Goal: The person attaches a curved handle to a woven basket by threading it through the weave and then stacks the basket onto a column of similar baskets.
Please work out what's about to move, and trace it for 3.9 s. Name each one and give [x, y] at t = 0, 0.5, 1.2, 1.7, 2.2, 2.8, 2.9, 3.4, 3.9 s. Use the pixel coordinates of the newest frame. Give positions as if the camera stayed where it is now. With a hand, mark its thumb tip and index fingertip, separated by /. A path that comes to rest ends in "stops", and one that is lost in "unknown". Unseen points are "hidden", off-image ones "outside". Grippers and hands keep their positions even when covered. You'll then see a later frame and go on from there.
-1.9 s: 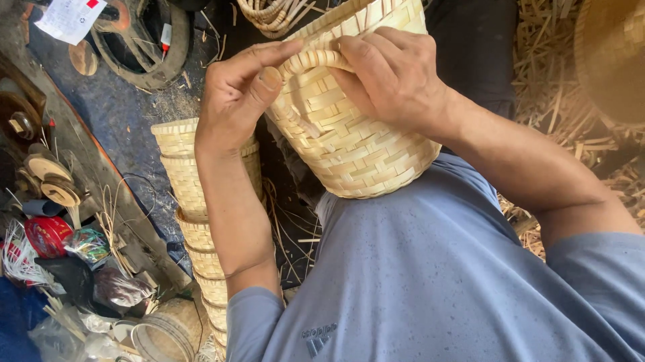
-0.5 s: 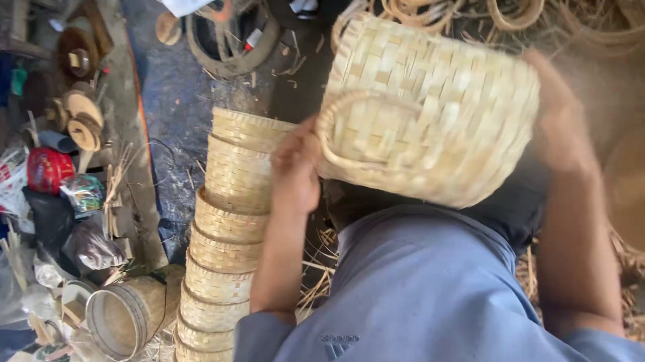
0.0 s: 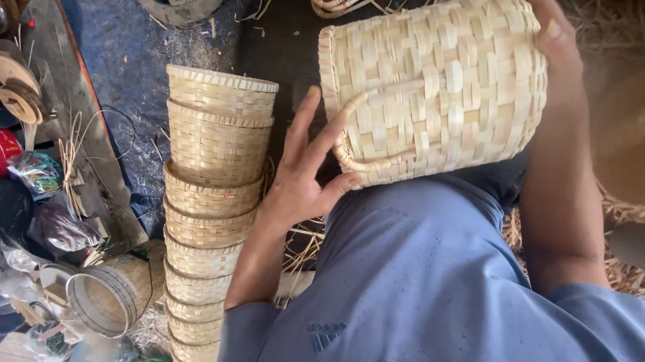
woven bamboo basket: [433, 93] [425, 90] [425, 90] [422, 92] [421, 97] [421, 99] [424, 98] [419, 101] [417, 102]
curved rattan handle: [341, 141] [330, 118] [335, 131] [347, 124] [354, 122] [336, 149] [338, 144] [332, 139] [329, 149]
left hand: [360, 175]/[340, 118] [370, 166]/[352, 147] [349, 127]/[338, 113] [352, 130]/[350, 115] [360, 129]/[356, 112] [369, 178]/[338, 126] [372, 172]/[342, 129] [354, 159]/[336, 135] [350, 164]/[330, 141]
right hand: [551, 34]/outside [534, 22]/[504, 31] [528, 51]/outside [512, 59]/[489, 13] [511, 62]/[489, 16] [504, 60]/[489, 21] [507, 58]/[493, 21] [515, 60]/[492, 23] [514, 73]/[496, 22]

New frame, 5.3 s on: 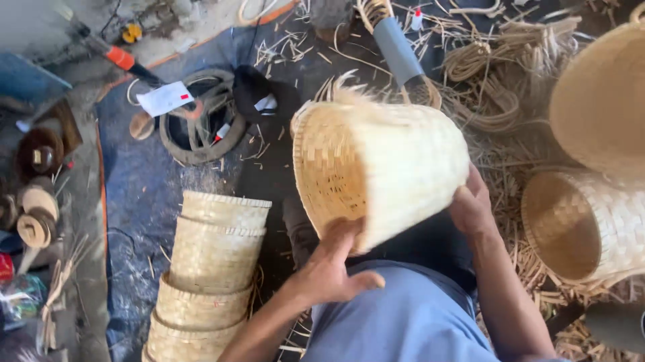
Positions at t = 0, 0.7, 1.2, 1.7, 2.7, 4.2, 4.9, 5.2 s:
woven bamboo basket: [378, 171] [397, 128] outside outside [586, 104] [572, 91] [577, 85] [580, 85]
stack of baskets with handles: [603, 101] [603, 101] [603, 101] [603, 101] [603, 101] [603, 101] outside outside
left hand: [380, 273]/[365, 220] [431, 221]/[439, 198] [381, 234]/[385, 209] [367, 231]/[360, 220] [370, 228]/[362, 218] [402, 164]/[391, 143] [519, 105]/[493, 86] [449, 167]/[446, 155]
right hand: [452, 186]/[445, 156] [439, 185]/[460, 145] outside outside [634, 45]/[636, 35] [603, 119]/[621, 60] outside outside

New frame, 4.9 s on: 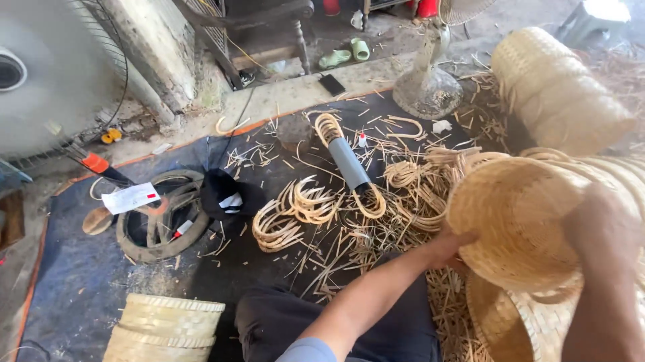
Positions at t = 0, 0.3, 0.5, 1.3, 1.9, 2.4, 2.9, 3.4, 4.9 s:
woven bamboo basket: [522, 223] [522, 223] [536, 244] hidden hidden hidden hidden hidden hidden
woven bamboo basket: [173, 319] [173, 319] [173, 319] [173, 319] [201, 330] [209, 295] [216, 305] [214, 319] [251, 287]
stack of baskets with handles: [610, 181] [633, 183] [643, 221] hidden hidden hidden hidden hidden hidden
left hand: [477, 233]/[457, 213] [424, 283]/[422, 270] [350, 323]/[343, 305] outside outside/[127, 360] [169, 345]/[117, 336] [193, 326]/[157, 324] [194, 326]/[160, 323] [149, 319]/[155, 307]
right hand: [576, 208]/[586, 209] [583, 214]/[592, 206] [554, 236]/[613, 214] [299, 324]/[298, 313] [183, 353]/[190, 340] [190, 324]/[193, 308] unknown

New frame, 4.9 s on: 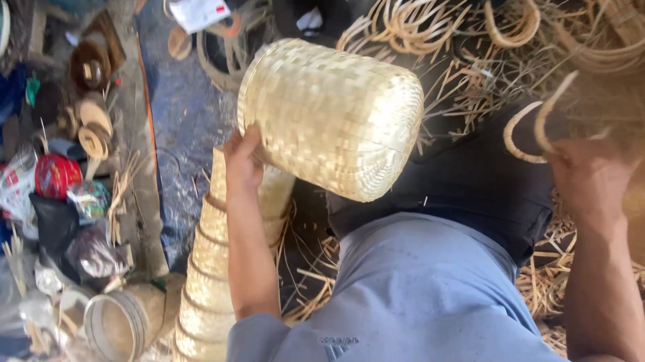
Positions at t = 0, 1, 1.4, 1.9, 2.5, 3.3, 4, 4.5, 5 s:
woven bamboo basket: [331, 119] [330, 136] [312, 125] [369, 147] [388, 162] [393, 158] stops
curved rattan handle: [544, 116] [402, 98] [442, 50] [454, 57] [400, 78] [397, 87] [395, 88] [394, 84] [388, 85]
left hand: [253, 129]/[253, 120] [284, 115]/[276, 121] [245, 96]/[247, 97] [335, 108]/[327, 97] [380, 133]/[351, 104] [382, 140]/[366, 87] [380, 140]/[367, 98] [382, 147]/[364, 84] [381, 149]/[365, 90]
right hand: [554, 157]/[559, 154] [407, 140]/[406, 125] [446, 90]/[448, 82] [498, 53]/[492, 48] [410, 69]/[407, 63] [400, 84]/[398, 74] [402, 88]/[395, 74] [402, 80]/[397, 68] unknown

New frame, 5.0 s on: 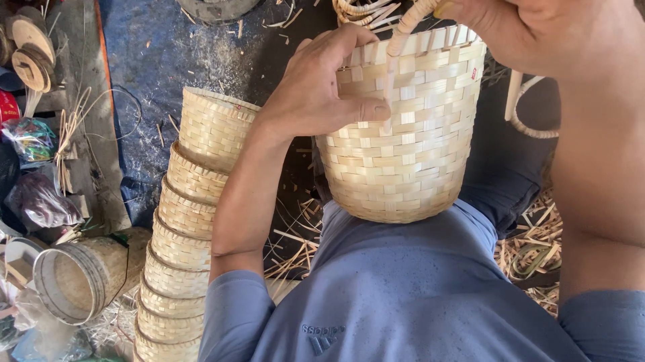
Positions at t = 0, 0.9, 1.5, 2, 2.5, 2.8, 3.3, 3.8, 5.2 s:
woven bamboo basket: [398, 126] [396, 129] [393, 126] [394, 118] [397, 121] [403, 125] [408, 136] [412, 137] [447, 142]
curved rattan handle: [402, 40] [389, 41] [395, 37] [401, 18] [406, 23] [418, 22] [396, 23] [364, 42] [434, 41]
left hand: [385, 119]/[372, 44] [382, 81]/[372, 45] [366, 39]/[374, 25] [389, 17]/[395, 13] [385, 22]/[390, 23] [392, 23]/[397, 20] [353, 11]/[350, 37] [334, 23]/[356, 37] [419, 11]/[425, 37]

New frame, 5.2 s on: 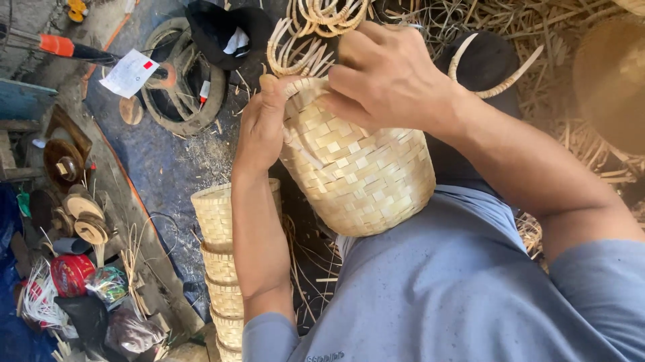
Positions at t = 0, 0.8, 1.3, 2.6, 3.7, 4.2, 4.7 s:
woven bamboo basket: [358, 153] [358, 133] [347, 137] [364, 140] [366, 129] [360, 128] [363, 125]
curved rattan handle: [300, 86] [323, 77] [284, 94] [317, 173] [299, 156] [295, 161] [309, 184]
left hand: [267, 80]/[306, 79] [297, 50]/[300, 94] [251, 88]/[269, 117] [315, 181]/[305, 187] [347, 192]/[329, 188] [340, 197]/[328, 187] [326, 192]/[309, 164]
right hand: [329, 95]/[352, 83] [341, 82]/[365, 87] [386, 75]/[385, 54] [413, 73]/[389, 74] unknown

